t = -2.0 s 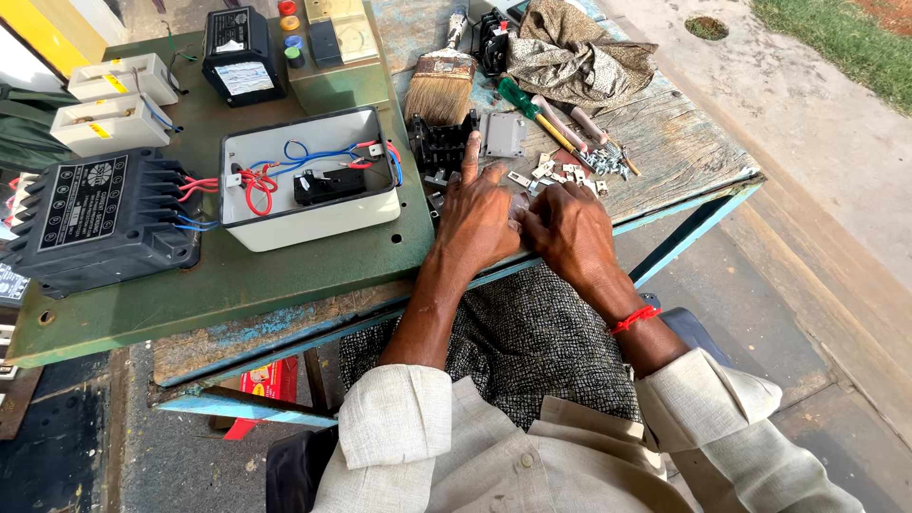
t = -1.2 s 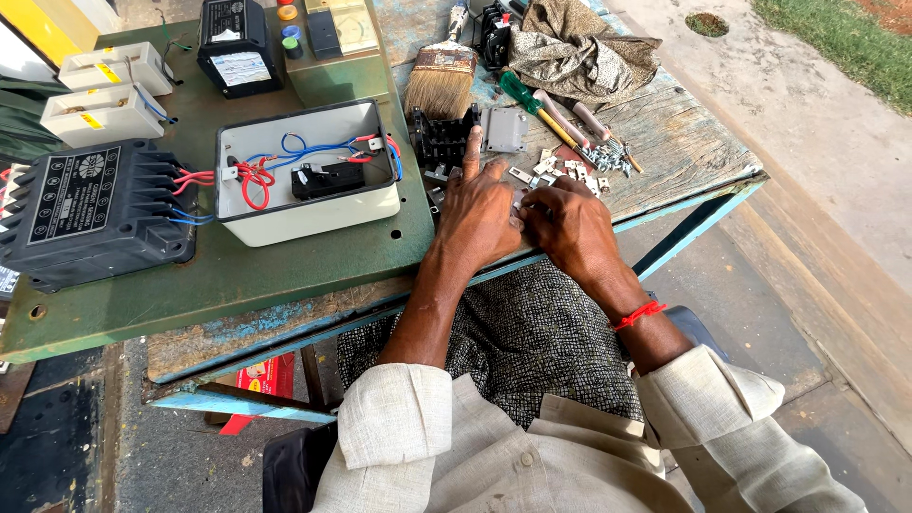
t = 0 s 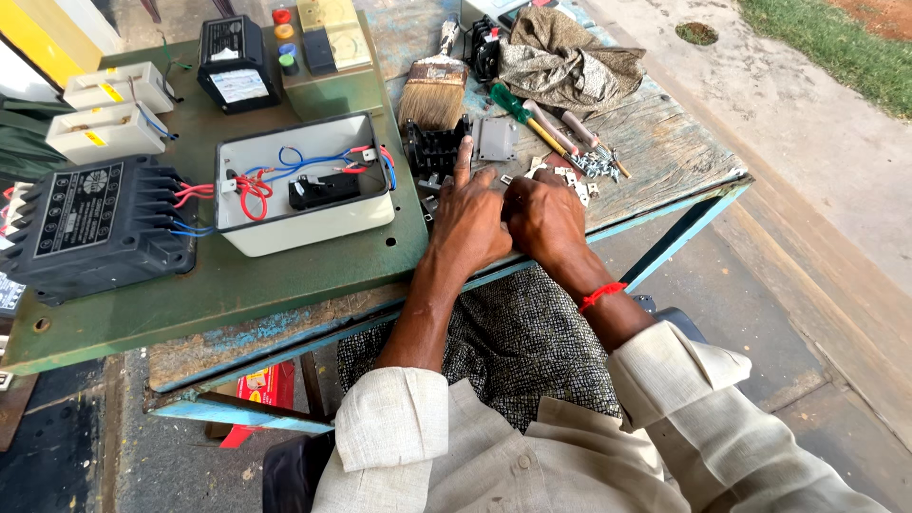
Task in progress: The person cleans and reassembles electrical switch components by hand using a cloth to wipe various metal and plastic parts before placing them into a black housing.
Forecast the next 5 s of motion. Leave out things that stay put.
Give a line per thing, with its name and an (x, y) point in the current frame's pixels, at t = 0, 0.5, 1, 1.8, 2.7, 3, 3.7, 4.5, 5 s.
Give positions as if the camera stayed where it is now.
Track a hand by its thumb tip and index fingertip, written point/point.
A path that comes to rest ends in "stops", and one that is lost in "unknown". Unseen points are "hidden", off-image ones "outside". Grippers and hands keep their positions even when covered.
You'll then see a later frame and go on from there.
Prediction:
right hand: (515, 210)/(512, 204) (510, 206)/(510, 199) (508, 208)/(511, 208) (514, 212)/(516, 210) (516, 219)/(522, 215) (516, 215)/(522, 213) (514, 213)/(518, 209) (523, 222)/(528, 217) (523, 223)/(527, 217)

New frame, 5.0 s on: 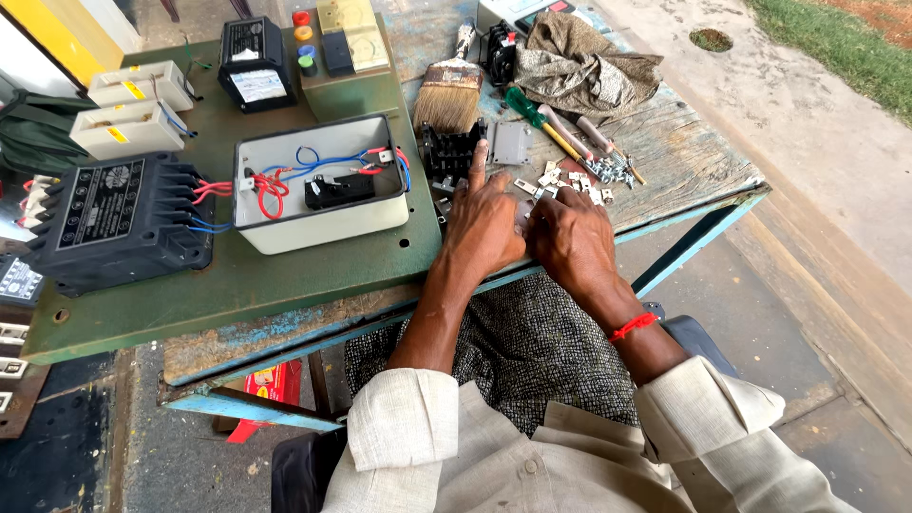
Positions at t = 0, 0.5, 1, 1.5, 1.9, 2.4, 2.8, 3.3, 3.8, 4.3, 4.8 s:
small folded sandpaper piece: (523, 212) hidden hidden hidden hidden hidden hidden (525, 216) (525, 217) (528, 223) (538, 246)
right hand: (537, 225)/(541, 219) (536, 222)/(540, 221) (533, 219)/(538, 216) (531, 219)/(537, 215) (523, 210)/(529, 206) (526, 210)/(530, 208) (526, 216)/(530, 210) (533, 233)/(539, 228) (541, 247)/(543, 234) (556, 223)/(558, 220) (565, 213)/(567, 197)

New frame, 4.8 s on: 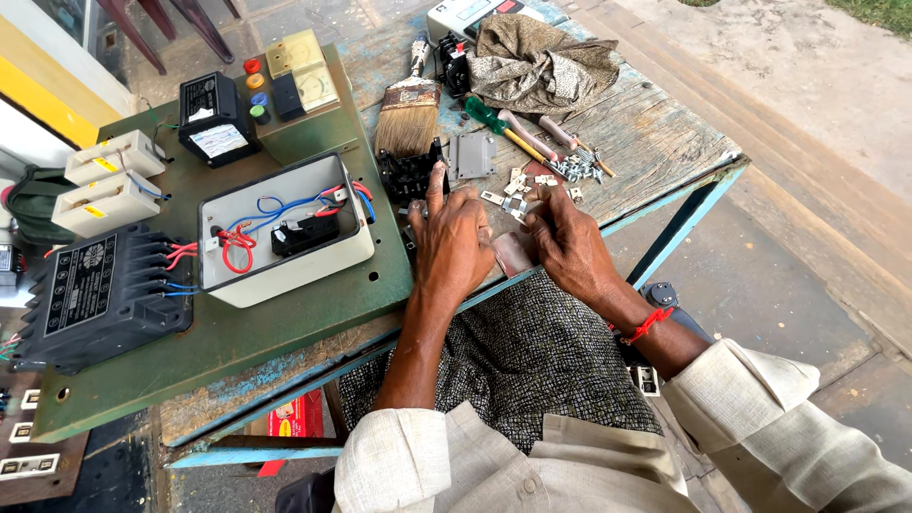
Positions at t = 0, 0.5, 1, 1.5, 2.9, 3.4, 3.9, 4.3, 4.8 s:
small folded sandpaper piece: (512, 254) (512, 254) (510, 248) (530, 213) (516, 206) (519, 231) (515, 236) (518, 223) (514, 228)
metal contact strips: (511, 223) (510, 216) (495, 213) (486, 217) (478, 218) stops
left hand: (480, 236)/(479, 221) (497, 230)/(494, 197) (480, 219)/(480, 208) (476, 220)/(472, 214) (465, 225)/(462, 215) stops
right hand: (533, 217)/(533, 199) (523, 223)/(519, 198) (509, 271)/(520, 225) (545, 220)/(538, 210) (536, 218)/(540, 223) (528, 243)/(538, 254) (514, 265)/(528, 226) (540, 226)/(538, 221) (523, 228)/(533, 238)

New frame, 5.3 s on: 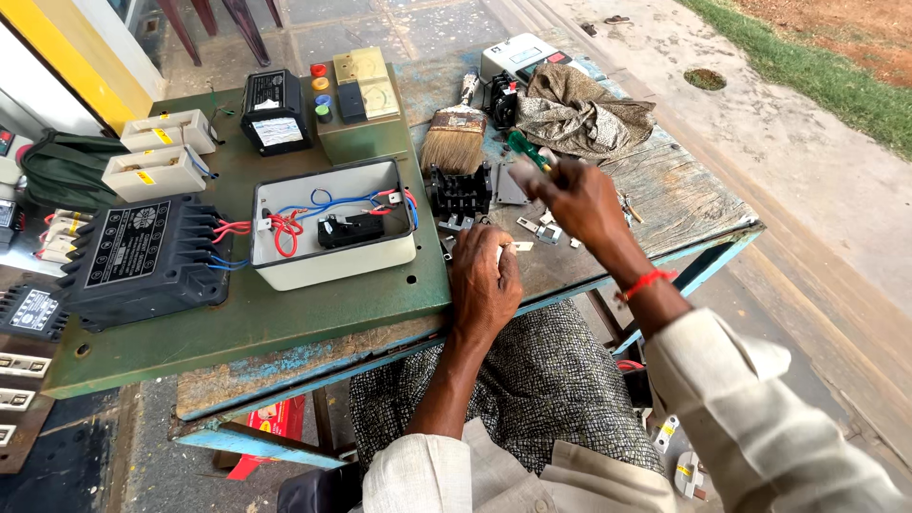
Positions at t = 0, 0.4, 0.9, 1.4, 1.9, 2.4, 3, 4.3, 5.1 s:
small folded sandpaper piece: (524, 174) (500, 134) (514, 144) (514, 144) (532, 173) (518, 180) stops
metal contact strips: (520, 247) (518, 243) (512, 242) (571, 178) hidden hidden (549, 212) (568, 193) (552, 197)
slotted metal contact strip: (527, 224) (527, 224) (527, 224) (527, 224) (527, 224) (527, 224) (527, 224) (527, 224) (521, 200)
black plastic switch housing: (459, 192) (459, 192) (459, 192) (459, 192) (494, 210) (484, 203) (483, 179) (479, 173) (479, 173)
left hand: (509, 252)/(508, 243) (507, 247)/(505, 241) (506, 243)/(504, 234) (511, 243)/(499, 210) (498, 247)/(497, 193) (494, 231)/(476, 177) (497, 195)/(481, 170) (497, 196)/(491, 179) (498, 203)/(491, 179)
right hand: (533, 183)/(544, 201) (540, 205)/(536, 208) (521, 246)/(521, 244) (575, 174)/(567, 174) (539, 184)/(549, 159) (539, 174)/(543, 160) (547, 217)/(545, 214) (579, 189)/(570, 185) (533, 224)/(540, 215)

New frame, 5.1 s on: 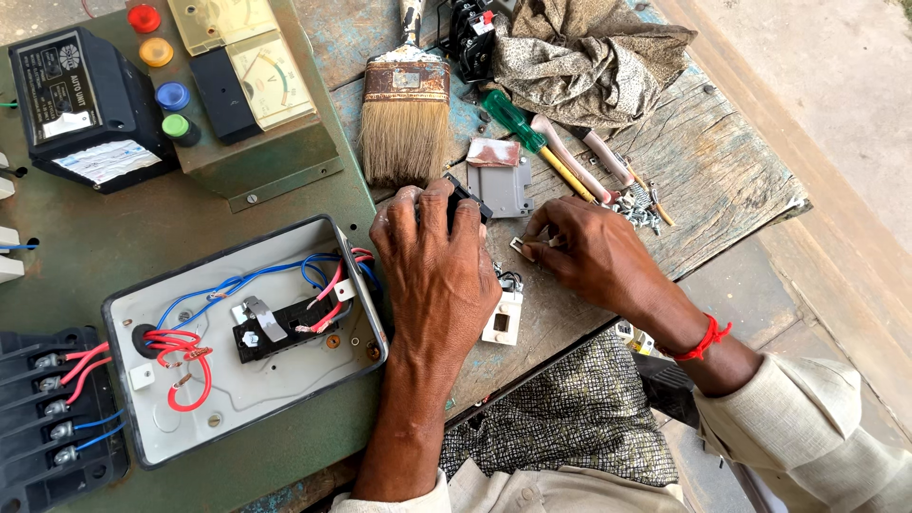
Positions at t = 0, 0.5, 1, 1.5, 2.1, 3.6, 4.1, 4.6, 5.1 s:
metal contact strips: (564, 231) (549, 239) (546, 234) (550, 231) hidden (554, 257) (597, 249) (538, 198) (520, 146)
slotted metal contact strip: (522, 248) (519, 228) (514, 221) (511, 219) (514, 224) (543, 239) hidden hidden hidden
dirty beige cloth rag: (587, 63) (587, 63) (587, 63) (587, 63) (587, 63) (587, 63) (587, 63) (587, 63) (565, 50)
left hand: (482, 244)/(470, 210) (526, 250)/(505, 225) (499, 234)/(492, 237) (498, 233)/(492, 231) (494, 243)/(496, 193) (521, 258)/(527, 229) (499, 303)/(495, 269) (476, 176)/(518, 148) (455, 118)/(520, 86)
right hand: (529, 253)/(537, 235) (536, 215)/(532, 218) (545, 206)/(533, 219) (563, 185)/(535, 222) (533, 231)/(529, 244) (575, 220)/(545, 234) (604, 205)/(580, 222) (580, 139)/(530, 147) (620, 52)/(632, 61)

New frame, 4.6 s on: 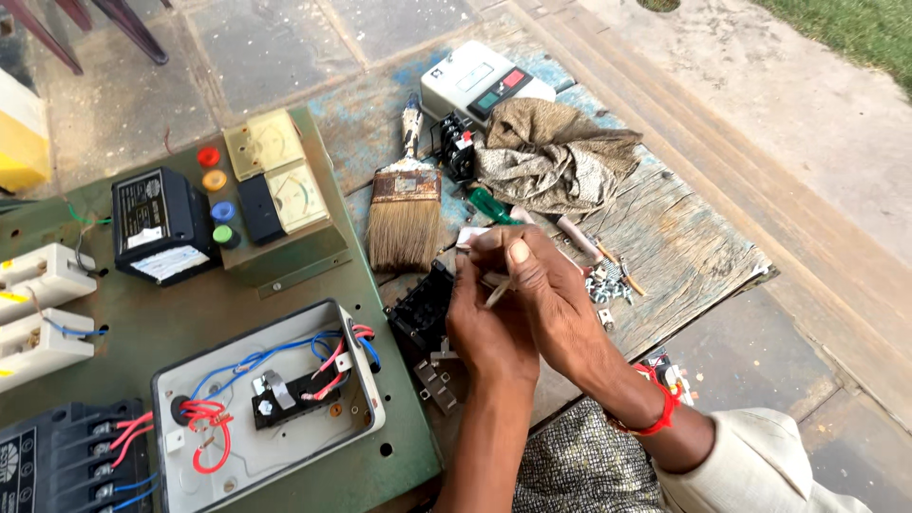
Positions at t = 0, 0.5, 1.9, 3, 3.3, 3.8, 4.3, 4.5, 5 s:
metal contact strips: (497, 292) (497, 241) hidden hidden (525, 283) (505, 272) hidden hidden hidden
dirty beige cloth rag: (556, 157) (538, 153) (537, 191) (533, 206) (543, 192) (556, 193) (547, 196) (545, 200) (547, 206)
left hand: (460, 270)/(493, 244) (441, 223)/(494, 194) (450, 228)/(490, 207) (452, 227)/(493, 184) (476, 230)/(508, 204) (465, 238)/(498, 210) (465, 232)/(497, 203) (466, 226)/(506, 193) (454, 224)/(509, 183)
right hand: (522, 248)/(491, 251) (576, 159)/(589, 165) (496, 238)/(513, 236) (504, 258)/(514, 243) (509, 221)/(525, 219) (490, 209)/(505, 212) (493, 233)/(507, 228) (499, 249)/(511, 251) (504, 254)/(515, 250)

